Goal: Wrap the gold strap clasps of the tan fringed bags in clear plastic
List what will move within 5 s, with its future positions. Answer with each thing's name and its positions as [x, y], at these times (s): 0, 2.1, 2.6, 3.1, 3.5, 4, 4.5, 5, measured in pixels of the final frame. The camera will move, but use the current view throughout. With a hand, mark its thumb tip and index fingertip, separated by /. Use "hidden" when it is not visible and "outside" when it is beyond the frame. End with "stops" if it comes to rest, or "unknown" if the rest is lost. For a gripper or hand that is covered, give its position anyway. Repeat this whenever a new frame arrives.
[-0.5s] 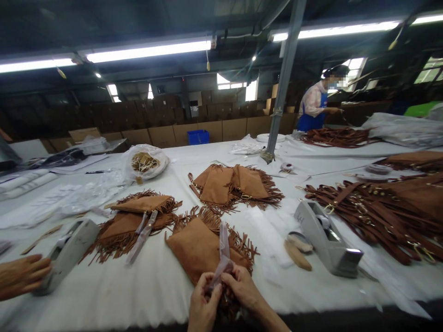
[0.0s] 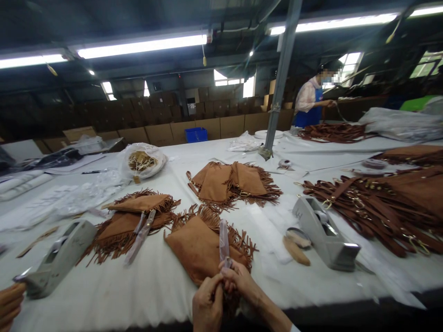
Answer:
short clear plastic sleeve: [226, 267] hidden hidden [223, 277] [221, 274] [219, 273] [216, 267] [215, 264]
piece of clear tape: hidden hidden [368, 254] [374, 290] [224, 276] [217, 279] hidden hidden
right hand: [220, 268]/[220, 270] [347, 239]/[348, 234] [365, 252]/[380, 248] [353, 279]/[368, 276] [224, 280]/[231, 265] [219, 277]/[227, 270] [215, 273]/[222, 263] [219, 273]/[221, 256]

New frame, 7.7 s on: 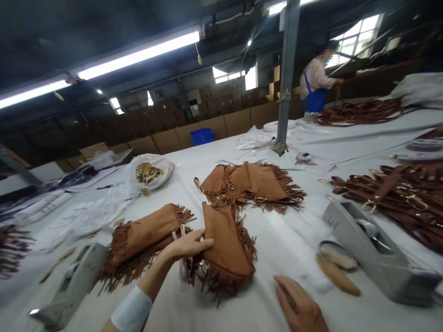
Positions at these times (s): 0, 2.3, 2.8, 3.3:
tan fringed bag: [225, 242] [223, 313] [232, 299] [228, 279]
left hand: [212, 243]/[211, 241] outside [217, 315]/[226, 320] [220, 302]/[227, 310]
right hand: [279, 289]/[273, 280] outside [360, 286]/[337, 259] unknown

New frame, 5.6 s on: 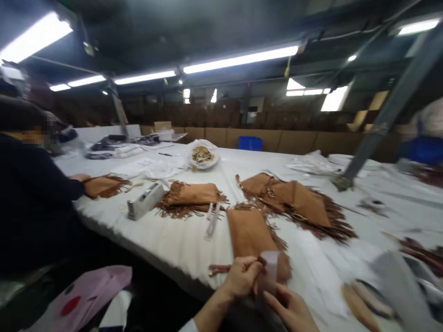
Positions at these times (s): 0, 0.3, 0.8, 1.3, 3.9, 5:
tan fringed bag: [253, 240] [253, 243] [254, 243] [255, 249] [254, 240] [254, 231]
long clear plastic sleeve: hidden [267, 295] [271, 286] [289, 286] [273, 274] [289, 230]
left hand: [266, 260]/[269, 276] [261, 266]/[265, 281] [261, 269]/[261, 285] [269, 308]/[275, 325] [252, 289]/[253, 295] [267, 258]/[268, 265]

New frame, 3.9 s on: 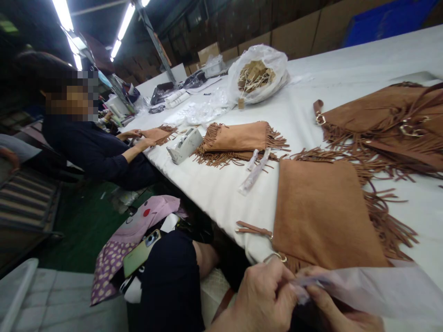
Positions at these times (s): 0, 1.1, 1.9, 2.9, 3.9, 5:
tan fringed bag: [325, 217] [334, 198] [331, 213] [332, 223] [329, 219] [331, 222]
long clear plastic sleeve: [360, 288] outside outside [350, 248] [413, 296] [441, 311]
left hand: [297, 284]/[297, 290] [353, 252]/[349, 263] [308, 264]/[320, 260] [307, 261]/[319, 270] [328, 272]/[326, 284] [327, 279]/[328, 287]
right hand: [304, 284]/[303, 278] [434, 223]/[427, 225] [342, 266]/[337, 265] [314, 292]/[319, 258] [340, 278]/[342, 284] [358, 286]/[351, 278]

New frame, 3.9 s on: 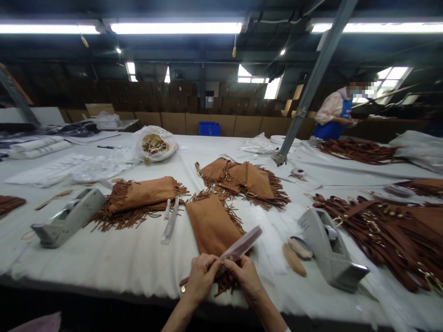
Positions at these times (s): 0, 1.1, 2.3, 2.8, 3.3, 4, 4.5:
long clear plastic sleeve: [241, 245] [247, 245] hidden hidden [236, 259] [240, 248] [240, 246]
piece of clear tape: hidden hidden hidden [362, 264] outside [222, 265] [221, 264]
right hand: [224, 258]/[227, 261] [229, 255]/[228, 255] [355, 258]/[350, 266] [362, 257]/[355, 261] [375, 317]/[371, 329] [223, 262]/[222, 276] [222, 263]/[222, 277]

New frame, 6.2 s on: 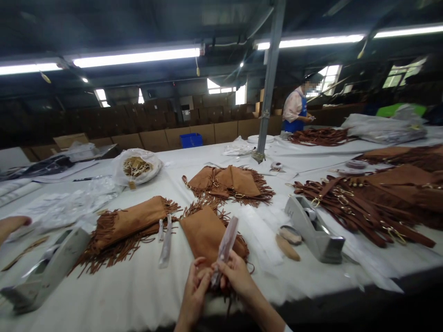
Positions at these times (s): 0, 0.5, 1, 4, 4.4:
tan fringed bag: [209, 237] [209, 241] [211, 249] hidden hidden
long clear plastic sleeve: [226, 243] [229, 244] [239, 255] stops
left hand: [207, 271]/[204, 261] [202, 298]/[206, 300] [216, 309]/[212, 291] unknown
right hand: [216, 261]/[219, 256] [239, 252]/[240, 240] [213, 301]/[213, 307] [270, 222]/[272, 224] unknown

